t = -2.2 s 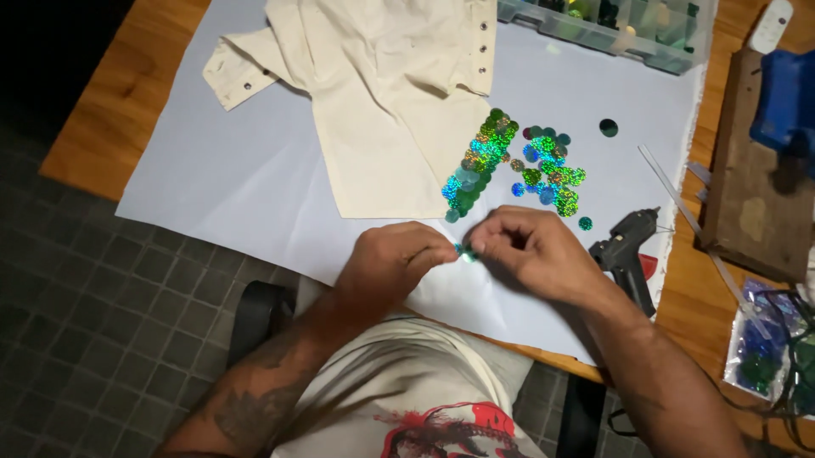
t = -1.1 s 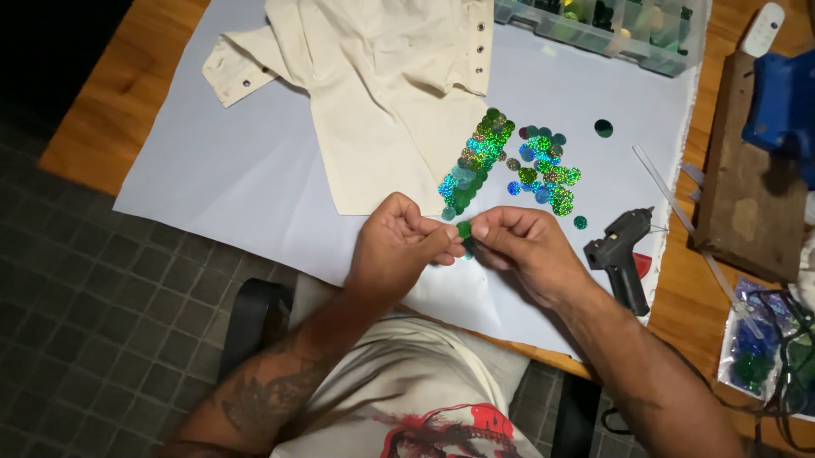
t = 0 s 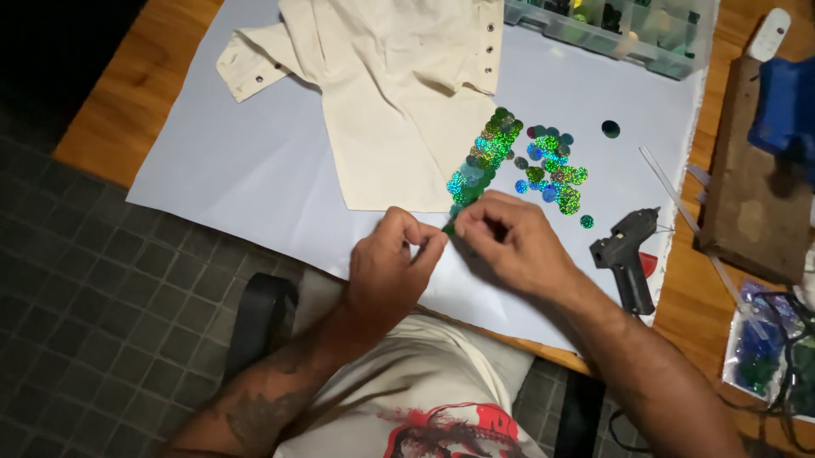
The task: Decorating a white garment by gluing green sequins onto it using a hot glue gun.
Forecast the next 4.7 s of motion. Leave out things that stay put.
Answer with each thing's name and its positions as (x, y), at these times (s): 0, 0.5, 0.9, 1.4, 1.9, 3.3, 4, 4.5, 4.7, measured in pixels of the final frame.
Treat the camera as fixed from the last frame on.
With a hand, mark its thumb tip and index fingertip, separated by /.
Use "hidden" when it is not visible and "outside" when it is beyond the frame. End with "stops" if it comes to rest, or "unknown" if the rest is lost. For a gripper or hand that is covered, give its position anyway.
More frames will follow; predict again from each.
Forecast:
green sequin: (450, 229) (443, 213) (444, 211) (443, 210) (443, 209) hidden (445, 210) stops
left hand: (434, 232)/(412, 244) (433, 238)/(421, 260) (428, 244)/(430, 248) (432, 250)/(436, 245) (431, 259)/(439, 254) (429, 270)/(445, 254) (456, 253)/(444, 263) (459, 252)/(464, 236) (474, 258)/(463, 241)
right hand: (457, 226)/(457, 230) (453, 213)/(457, 215) (455, 211)/(453, 209) (475, 200)/(474, 198) (462, 233)/(446, 216) (481, 229)/(470, 218) (469, 250)/(464, 229) (477, 244)/(475, 233) (477, 239)/(477, 232)

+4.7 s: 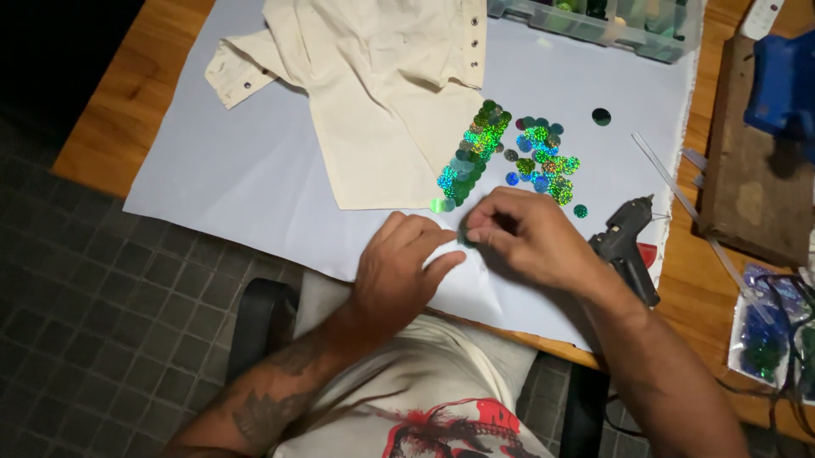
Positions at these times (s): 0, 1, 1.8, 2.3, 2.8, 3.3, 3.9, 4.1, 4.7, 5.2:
blue-green sequin: hidden (440, 221) (424, 223) (446, 232) (439, 225) (427, 210) (418, 205) stops
left hand: (466, 252)/(455, 235) (425, 228)/(434, 229) (414, 231)/(424, 229) (439, 236)/(445, 225) (436, 239)/(438, 241) (401, 221)/(398, 226) (399, 228)/(395, 234) (399, 228)/(395, 235) (373, 211)/(371, 219) (370, 210)/(368, 221)
right hand: (470, 233)/(469, 226) (451, 239)/(450, 238) (432, 225)/(429, 217) (455, 233)/(451, 232) (446, 245)/(447, 244) (431, 222)/(436, 225) (425, 224)/(427, 219) (430, 227)/(426, 217) (436, 223)/(429, 212) (436, 224)/(427, 210)

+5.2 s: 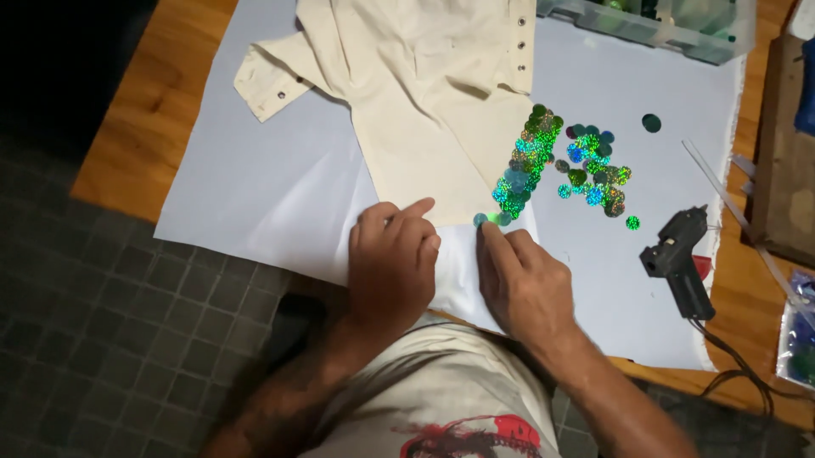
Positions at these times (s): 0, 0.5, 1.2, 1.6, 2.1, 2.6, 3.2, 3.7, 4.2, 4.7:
blue-green sequin: hidden hidden hidden (425, 235) (459, 244) (459, 248) (467, 238) (473, 242) (468, 230) (473, 241)
left hand: (432, 234)/(425, 243) (398, 213)/(399, 227) (396, 214)/(395, 220) (419, 224)/(424, 243) (441, 247)/(443, 256) (447, 249)/(446, 259) (437, 235)/(441, 231) (459, 243)/(462, 237) (448, 235)/(455, 234) (470, 257)/(464, 258)
right hand: (496, 243)/(485, 229) (494, 251)/(486, 233) (491, 258)/(478, 223) (492, 257)/(490, 233) (467, 268)/(458, 260) (464, 269)/(460, 265) (476, 247)/(475, 257) (480, 252)/(476, 259) (468, 253)/(482, 236) (479, 265)/(481, 261)

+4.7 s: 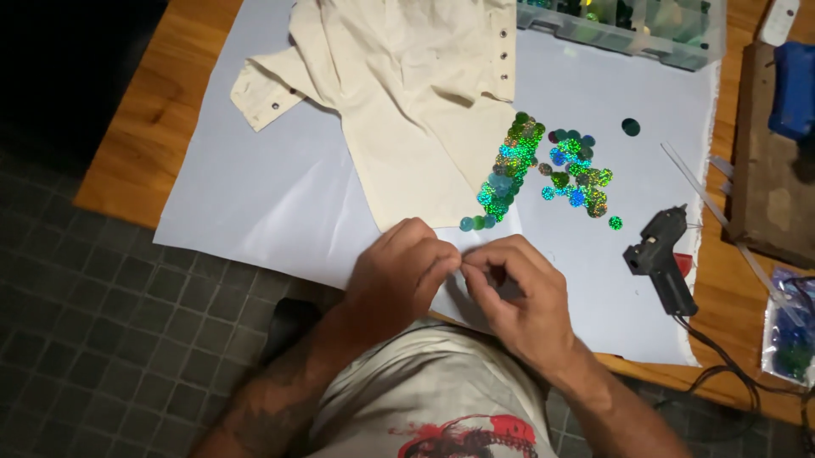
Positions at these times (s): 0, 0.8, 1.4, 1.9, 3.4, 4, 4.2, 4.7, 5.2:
blue-green sequin: (460, 242) (467, 259) (461, 245) (456, 232) stops
left hand: (455, 257)/(450, 258) (442, 237)/(447, 244) (424, 233)/(421, 233) (425, 234)/(421, 235) (423, 229)/(420, 233) (423, 230)/(420, 235) (425, 232)/(422, 233) (456, 242)/(453, 229) (475, 255)/(469, 228)
right hand: (465, 265)/(467, 261) (477, 273)/(477, 278) (475, 252)/(478, 259) (462, 250)/(463, 244) (470, 249)/(464, 242) (466, 248)/(455, 232) (463, 259)/(452, 233) (492, 260)/(488, 228) (498, 259)/(489, 233)

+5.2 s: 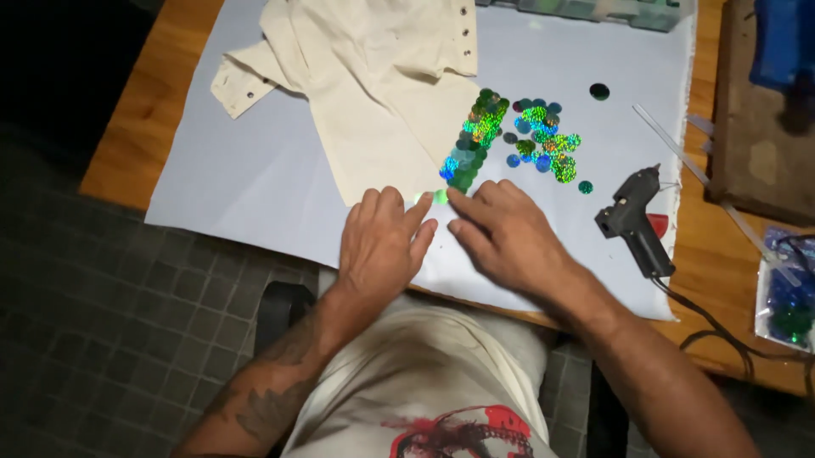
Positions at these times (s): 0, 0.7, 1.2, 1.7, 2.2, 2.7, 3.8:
white garment with sequin trim: (381, 85) (381, 85) (381, 85) (383, 82) (387, 68) (385, 61) (385, 70)
black hot glue gun: (629, 214) (629, 214) (638, 189) (622, 207) (531, 208) (514, 196) (509, 179)
left hand: (436, 221)/(430, 196) (427, 216)/(422, 198) (400, 197)/(402, 188) (403, 183)/(432, 168) (436, 173)/(463, 153) (421, 191)/(461, 156) (413, 193)/(464, 157)
right hand: (456, 222)/(449, 199) (451, 225)/(450, 201) (604, 219)/(633, 186) (623, 240)/(642, 218) (510, 214)/(527, 256) (493, 196)/(503, 250) (487, 176)/(497, 228)

